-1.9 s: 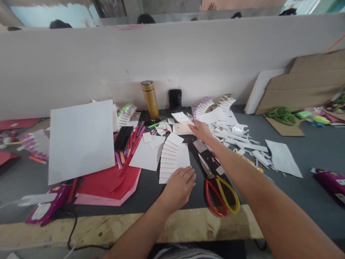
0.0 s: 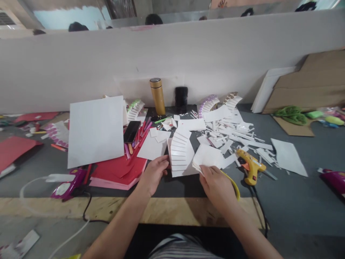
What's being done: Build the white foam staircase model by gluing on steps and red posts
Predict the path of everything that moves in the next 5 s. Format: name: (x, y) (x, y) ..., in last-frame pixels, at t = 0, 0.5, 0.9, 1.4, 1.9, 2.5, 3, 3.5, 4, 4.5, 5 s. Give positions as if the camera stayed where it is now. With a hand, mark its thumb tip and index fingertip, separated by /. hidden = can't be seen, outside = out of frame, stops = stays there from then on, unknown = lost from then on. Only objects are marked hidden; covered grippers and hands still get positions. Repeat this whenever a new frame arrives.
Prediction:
white foam staircase model: (182, 152) (181, 153) (178, 150) (144, 150) (140, 156) (158, 150) (169, 152) (169, 150) (167, 147) stops
stack of white paper sheets: (208, 157) (207, 158) (233, 154) (231, 155) (229, 156) (224, 161) (221, 162) (198, 166) (180, 169) (180, 166) hidden
left hand: (170, 162)/(171, 158) (173, 167)/(170, 157) (173, 170)/(166, 153) (137, 167)/(133, 155) (131, 170)/(130, 156) (146, 162)/(147, 149) (159, 168)/(155, 156) (156, 150)/(157, 145) (158, 149)/(159, 144) (158, 149)/(157, 144) (172, 161)/(155, 143)
right hand: (204, 173)/(200, 174) (204, 172)/(200, 169) (243, 157)/(245, 167) (242, 160)/(251, 176) (239, 160)/(240, 164) (234, 164)/(234, 165) (230, 167)/(228, 166) unknown

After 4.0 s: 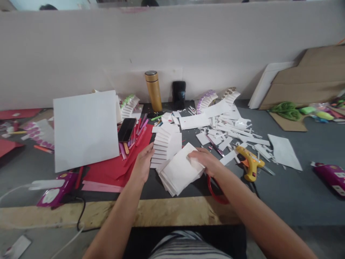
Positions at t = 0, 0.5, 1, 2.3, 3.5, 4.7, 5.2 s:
red and yellow handled scissors: (213, 186) (213, 186) (213, 186) (221, 172) (221, 166) (232, 174) (227, 186)
white foam staircase model: (165, 146) (165, 144) (166, 145) (163, 151) stops
stack of white paper sheets: (181, 169) (180, 165) hidden (195, 148) stops
left hand: (157, 149)/(157, 143) (156, 148)/(155, 143) (171, 160)/(152, 142) (165, 166)/(149, 151) (169, 168)/(152, 152) (236, 177)/(230, 168) (233, 190)/(231, 181)

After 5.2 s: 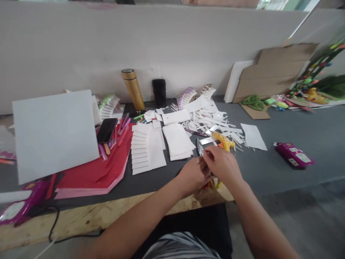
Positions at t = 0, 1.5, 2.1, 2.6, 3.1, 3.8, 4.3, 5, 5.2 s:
red and yellow handled scissors: (208, 173) (201, 170) stops
left hand: (212, 175)/(211, 168) (166, 140)/(167, 135) (165, 145)/(166, 138) (165, 145)/(167, 138) (172, 147)/(166, 132) (165, 147)/(166, 134) (168, 148)/(168, 136) (169, 148)/(171, 148) (168, 147)/(171, 147)
right hand: (204, 152)/(205, 155) (178, 141)/(179, 140) (176, 152)/(176, 148) (177, 143)/(183, 149) (186, 132)/(184, 139) (175, 151)/(176, 149) (177, 146)/(178, 148) (178, 148)/(179, 151) (177, 149)/(177, 150)

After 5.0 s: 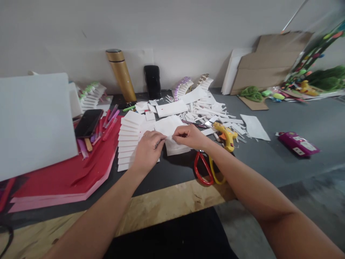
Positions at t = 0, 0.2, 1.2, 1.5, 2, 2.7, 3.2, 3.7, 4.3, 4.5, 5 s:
single white paper sheet: (169, 130) (169, 130) (167, 128) (168, 127) (168, 127) (169, 129) (180, 130) (166, 122) (171, 124) (173, 130) (169, 130)
left hand: (164, 140)/(167, 140) (163, 139)/(167, 139) (166, 141)/(167, 144) (168, 142)/(169, 142) (167, 143)/(168, 145) (166, 142)/(167, 147) (162, 134)/(157, 128) (156, 130)/(146, 115) (160, 136)/(163, 129) (160, 131)/(159, 133) (156, 130)/(157, 138)
right hand: (175, 139)/(176, 142) (174, 139)/(174, 142) (170, 142)/(171, 142) (170, 143)/(171, 142) (169, 143)/(172, 141) (175, 130)/(179, 131) (195, 112)/(190, 116) (184, 122)/(182, 104) (183, 122)/(183, 118) (184, 121)/(183, 116) (178, 127)/(178, 126)

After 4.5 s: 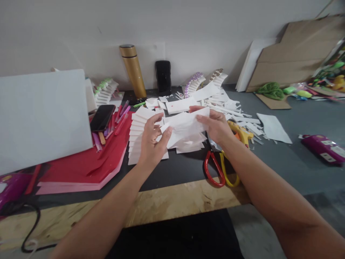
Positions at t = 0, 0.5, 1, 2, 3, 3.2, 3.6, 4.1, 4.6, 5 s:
left hand: (171, 128)/(170, 129) (167, 127)/(167, 135) (169, 129)/(170, 125) (170, 130)/(173, 125) (169, 130)/(174, 127) (168, 129)/(172, 124) (169, 128)/(170, 122) (165, 129)/(171, 128) (175, 132)/(172, 129) (174, 131)/(172, 132)
right hand: (196, 118)/(195, 112) (190, 124)/(190, 124) (195, 124)/(196, 123) (199, 123)/(196, 122) (202, 116)/(201, 119) (200, 118)/(200, 117) (199, 119)/(198, 117) (203, 119)/(202, 121) (197, 122)/(198, 112) (193, 124)/(199, 120)

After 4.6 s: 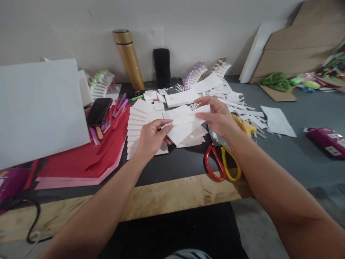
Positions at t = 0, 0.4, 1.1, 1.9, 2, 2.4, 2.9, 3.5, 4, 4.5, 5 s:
single white paper sheet: (185, 125) (184, 126) (185, 125) (185, 124) (185, 124) (187, 121) (191, 123) (194, 122) (201, 132) (197, 141) (194, 138)
left hand: (174, 125)/(172, 122) (174, 124)/(171, 126) (171, 125)/(173, 119) (173, 125)/(174, 121) (173, 124)/(174, 120) (172, 123)/(171, 119) (179, 128)/(177, 122) (177, 125)/(178, 122) (180, 132)/(181, 127) (181, 136)/(190, 136) (177, 134)/(184, 127)
right hand: (198, 115)/(199, 105) (193, 117)/(200, 113) (199, 117)/(196, 113) (196, 116)/(200, 112) (196, 115)/(202, 113) (196, 118)/(203, 112) (189, 123)/(185, 119) (191, 127)/(186, 123) (194, 117)/(181, 124) (185, 137)/(179, 139) (183, 135)/(181, 137)

